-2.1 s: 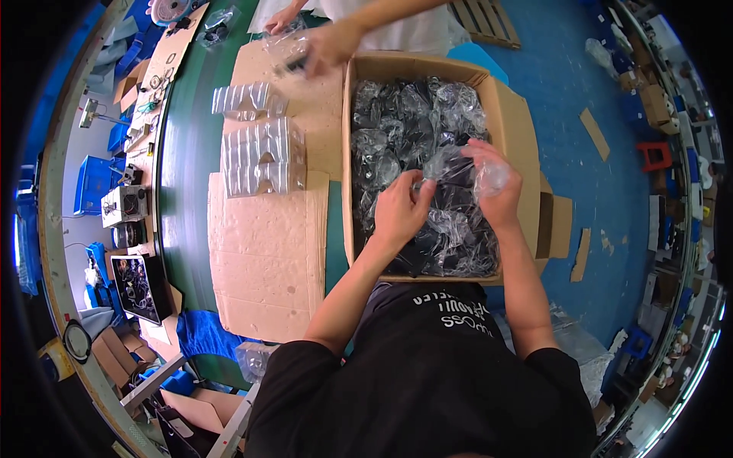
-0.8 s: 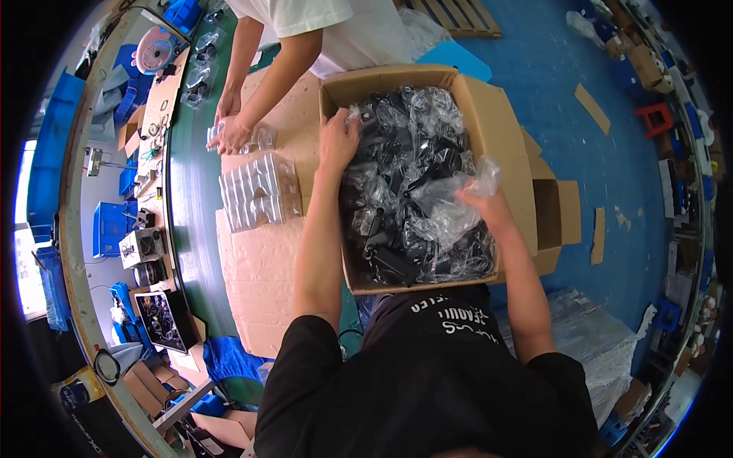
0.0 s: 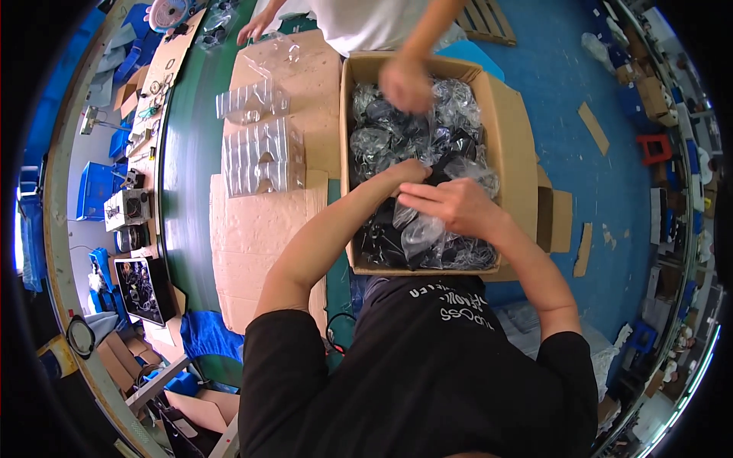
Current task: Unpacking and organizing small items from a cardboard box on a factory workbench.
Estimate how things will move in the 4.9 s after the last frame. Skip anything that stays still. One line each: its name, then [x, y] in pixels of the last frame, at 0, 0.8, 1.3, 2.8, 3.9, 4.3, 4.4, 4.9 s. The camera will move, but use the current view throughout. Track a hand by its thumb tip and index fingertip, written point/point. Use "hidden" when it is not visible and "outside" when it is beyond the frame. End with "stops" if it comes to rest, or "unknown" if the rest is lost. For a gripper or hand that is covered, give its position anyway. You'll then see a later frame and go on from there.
bunch of clear plastic bags: [447, 206] [493, 140] [476, 170] [466, 218] [499, 175] [501, 201] [503, 205] [508, 176]
black plastic part in clear bag: [433, 177] [447, 145] hidden hidden hidden hidden hidden hidden
black plastic part in clear bag: hidden hidden hidden hidden hidden [440, 100] [446, 104] [466, 123]
left hand: [430, 174]/[426, 186] [424, 144]/[423, 136] [436, 123]/[428, 125] [402, 149]/[411, 155] [485, 187]/[490, 157] [433, 95]/[434, 80] [437, 98]/[440, 87] [459, 81]/[457, 87]
right hand: [439, 211]/[413, 194] [483, 124]/[480, 124] [467, 167]/[472, 142] [450, 212]/[436, 178] [496, 164]/[482, 151] [509, 191]/[500, 195] [507, 198]/[498, 206] [501, 169]/[493, 165]

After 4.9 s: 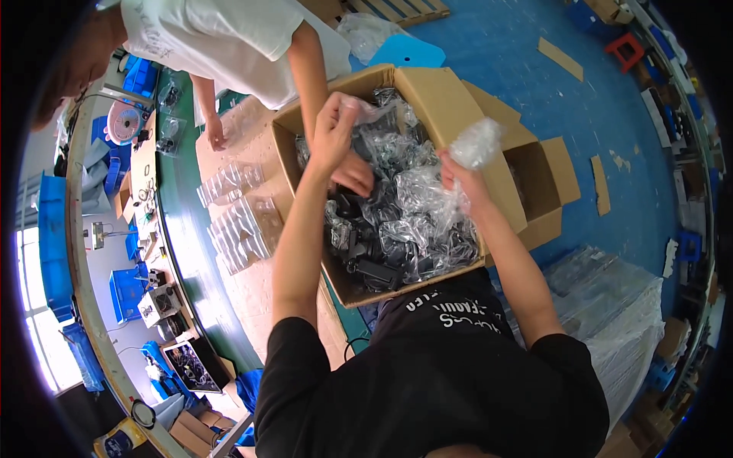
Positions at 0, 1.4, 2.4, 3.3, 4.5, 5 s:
bunch of clear plastic bags: [458, 166] [408, 158] [409, 160] [429, 131] [445, 128] [472, 135]
black plastic part in clear bag: [384, 140] [371, 201] [386, 196] [391, 182] [405, 176] [418, 156]
left hand: [356, 105]/[361, 110] [387, 168]/[383, 152] [377, 144]/[372, 153] [358, 205]/[360, 199] [399, 202]/[394, 189] [410, 182]/[412, 180]
right hand: [448, 162]/[439, 161] [388, 165]/[389, 150] [389, 151]/[376, 161] [409, 132]/[411, 128] [425, 133]/[420, 134] [456, 118]/[443, 126]

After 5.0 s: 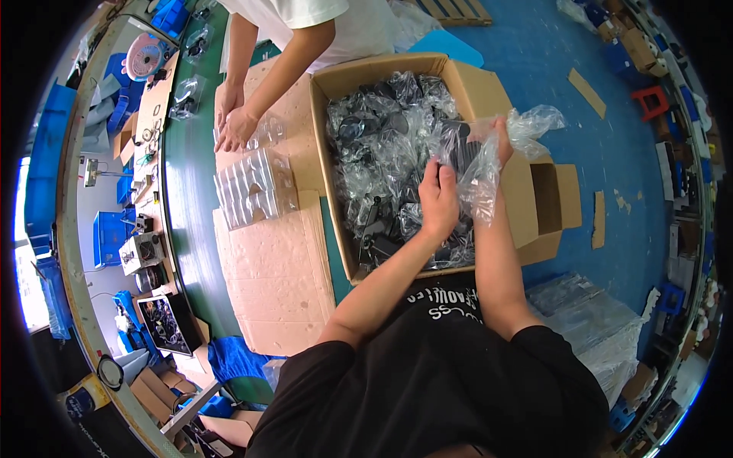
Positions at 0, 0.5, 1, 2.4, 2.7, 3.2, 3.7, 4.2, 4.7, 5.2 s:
bunch of clear plastic bags: [510, 140] [513, 128] [520, 140] [563, 211] [573, 206] [517, 223] [526, 193] [526, 193] hidden hidden
second bunch of clear plastic bags: hidden hidden hidden hidden hidden hidden hidden hidden [398, 164] [422, 156]
black plastic part in clear bag: hidden hidden hidden hidden hidden hidden [402, 95] [430, 139] [433, 169] [415, 176]
left hand: [448, 168]/[447, 167] [443, 164]/[442, 159] [460, 171]/[460, 174] [461, 173]/[447, 140] [511, 241]/[515, 212] [449, 232]/[459, 220] [417, 125]/[399, 122] [428, 142]/[434, 148] [359, 148]/[366, 151] [431, 182]/[421, 153]
right hand: [501, 120]/[486, 125] [495, 116]/[480, 118] [510, 120]/[503, 120] [549, 200]/[552, 187] [554, 202]/[547, 188] [523, 224]/[514, 230] [516, 214]/[516, 203] [500, 152]/[487, 146] [462, 153]/[439, 144] [421, 156]/[426, 143]

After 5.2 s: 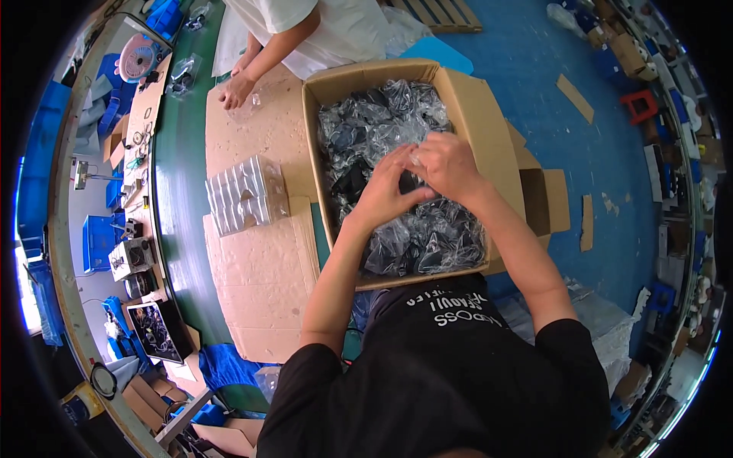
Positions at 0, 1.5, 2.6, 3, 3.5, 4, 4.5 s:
second bunch of clear plastic bags: [417, 160] [412, 122] [512, 172] [446, 126] [467, 125] [515, 146] [499, 208]
black round-faced holder: hidden hidden [432, 101] [430, 162] [415, 173] [416, 198] hidden
left hand: [425, 186]/[416, 158] [394, 77]/[403, 80] [428, 87]/[427, 76] [423, 121]/[417, 99] [408, 175]/[413, 141] [427, 196]/[418, 184] [428, 112]/[424, 111]
right hand: [415, 160]/[420, 148] [418, 138]/[406, 120] [506, 172]/[499, 158] [442, 126]/[430, 119] [463, 107]/[453, 115] [536, 107]/[520, 115] [494, 204]/[491, 193]

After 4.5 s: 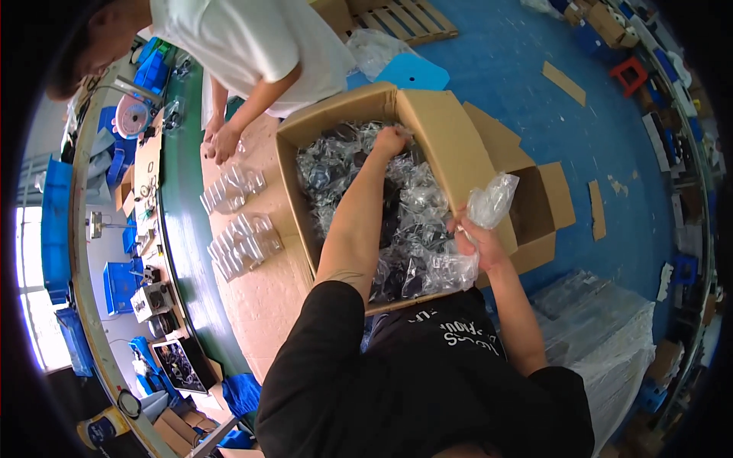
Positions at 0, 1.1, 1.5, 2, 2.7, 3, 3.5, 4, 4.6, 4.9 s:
second bunch of clear plastic bags: [475, 223] [412, 145] [411, 132] [424, 184] [437, 168] [447, 212] [430, 180] [410, 171] [430, 201] [413, 203]
black round-faced holder: [399, 140] [385, 214] [383, 206] [391, 204] hidden hidden hidden hidden hidden hidden
black round-faced holder: hidden hidden hidden hidden hidden [319, 165] [349, 195] [369, 205] [390, 173] [390, 173]
black round-faced holder: hidden hidden hidden hidden hidden hidden hidden hidden [369, 220] [371, 236]
left hand: [406, 134]/[404, 134] [387, 132]/[386, 138] [356, 138]/[360, 141] [381, 193]/[379, 175] [407, 146]/[404, 123] [330, 169]/[325, 167] [325, 197]/[326, 194] [348, 186]/[355, 195] [333, 190]/[348, 202] [343, 203]/[352, 211]
right hand: [469, 221]/[465, 210] [390, 163]/[384, 148] [384, 154]/[379, 149] [404, 188]/[403, 193] [405, 180]/[401, 146] [441, 225]/[434, 209] [403, 181]/[392, 179] [385, 194]/[379, 167] [409, 222]/[409, 215] [397, 229]/[390, 214]

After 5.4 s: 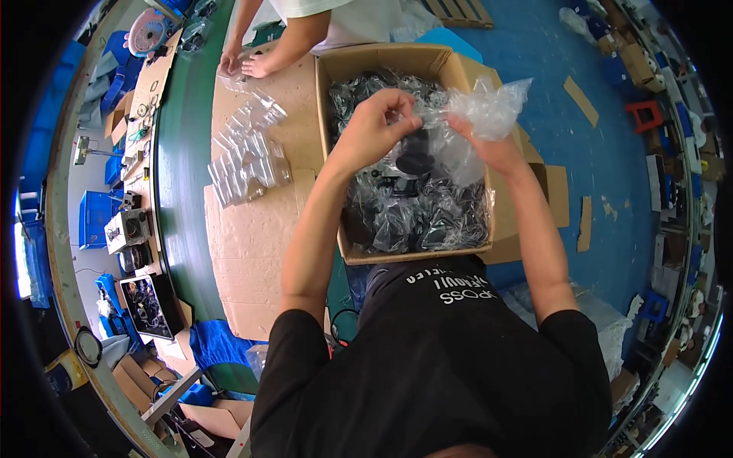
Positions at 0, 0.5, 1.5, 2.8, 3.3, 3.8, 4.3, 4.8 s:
second bunch of clear plastic bags: [481, 120] [474, 97] [513, 219] hidden hidden hidden hidden hidden
black round-faced holder: [415, 155] [412, 163] [407, 178] stops
left hand: [420, 129]/[414, 121] [444, 116]/[439, 84] [359, 226]/[355, 216] [387, 326]/[388, 317] [382, 340]/[381, 327] [406, 294]/[410, 283] [438, 290]/[445, 274] [441, 290]/[444, 274]
right hand: [461, 127]/[455, 112] [449, 91]/[439, 82] [513, 211]/[504, 215] [482, 114]/[483, 117] [513, 305]/[512, 302] [486, 286]/[483, 279] [470, 290]/[469, 276] [490, 296]/[483, 272]

